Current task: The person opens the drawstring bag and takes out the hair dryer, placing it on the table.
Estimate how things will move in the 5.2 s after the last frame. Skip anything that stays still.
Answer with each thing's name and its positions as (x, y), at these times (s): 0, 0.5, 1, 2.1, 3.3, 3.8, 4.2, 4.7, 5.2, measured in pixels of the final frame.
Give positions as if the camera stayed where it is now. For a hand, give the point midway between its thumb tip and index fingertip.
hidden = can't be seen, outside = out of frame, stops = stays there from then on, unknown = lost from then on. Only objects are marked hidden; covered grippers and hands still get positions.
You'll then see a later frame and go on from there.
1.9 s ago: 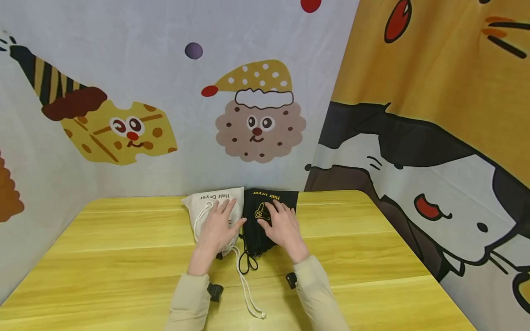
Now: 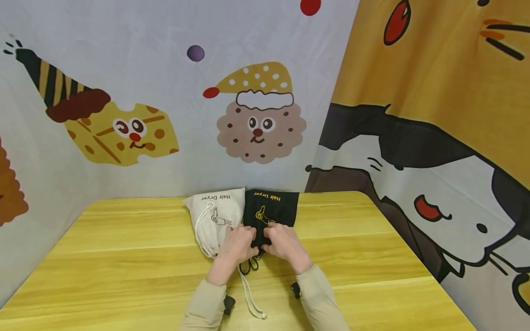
left hand: (255, 246) (255, 242) (255, 239) (253, 238) (252, 236) stops
right hand: (267, 246) (270, 240) (272, 238) (276, 236) (279, 234) (281, 234) (282, 234) (285, 233) (287, 234)

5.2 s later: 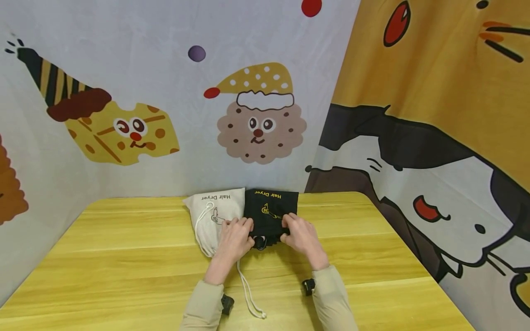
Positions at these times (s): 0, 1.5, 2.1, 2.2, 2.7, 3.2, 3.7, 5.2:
right hand: (286, 233) (295, 231) (300, 231) (301, 232) (303, 233) (304, 233) (303, 231) (269, 247)

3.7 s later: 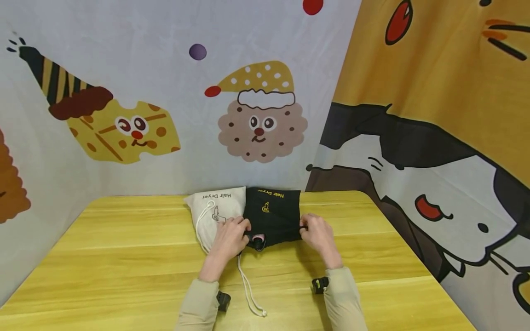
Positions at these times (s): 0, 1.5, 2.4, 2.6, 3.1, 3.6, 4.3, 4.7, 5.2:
black drawstring bag: (272, 216) (274, 218) (274, 218) (274, 218) (274, 218) (275, 219) (280, 223) (286, 230) (292, 236)
pink hair dryer: (258, 239) (258, 239) (262, 234) (265, 234) (269, 234) (277, 236) (294, 240) (310, 244) (321, 246)
left hand: (247, 234) (252, 230) (253, 236) (253, 236) (255, 236) (261, 239) (276, 246) (281, 250) (256, 231)
right hand: (304, 230) (270, 246) (263, 239) (265, 239) (271, 239) (280, 241) (301, 243) (316, 246) (321, 245)

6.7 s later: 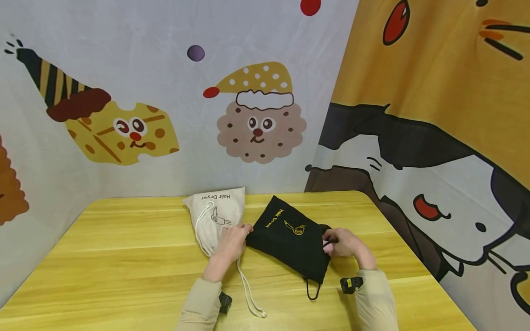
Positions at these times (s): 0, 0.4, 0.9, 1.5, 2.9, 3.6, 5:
left hand: (247, 236) (247, 237) (246, 242) (257, 244) (275, 250) (275, 246) (273, 243)
right hand: (328, 248) (328, 249) (332, 247) (332, 249) (333, 250) (337, 252) (338, 257)

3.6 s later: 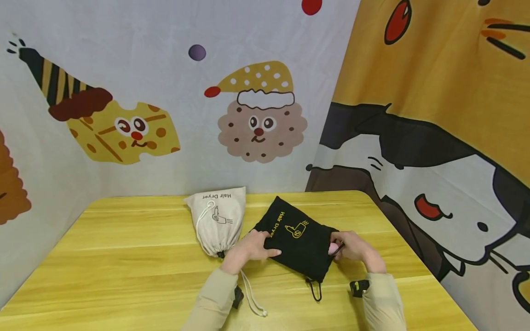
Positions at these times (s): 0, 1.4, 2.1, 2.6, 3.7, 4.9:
black drawstring bag: (297, 238) (295, 237) (295, 237) (294, 236) (286, 225) (286, 225)
pink hair dryer: (332, 248) (333, 250) (333, 252) (330, 251) (309, 245) (304, 246)
right hand: (338, 252) (339, 256) (338, 259) (336, 256) (321, 251) (323, 253)

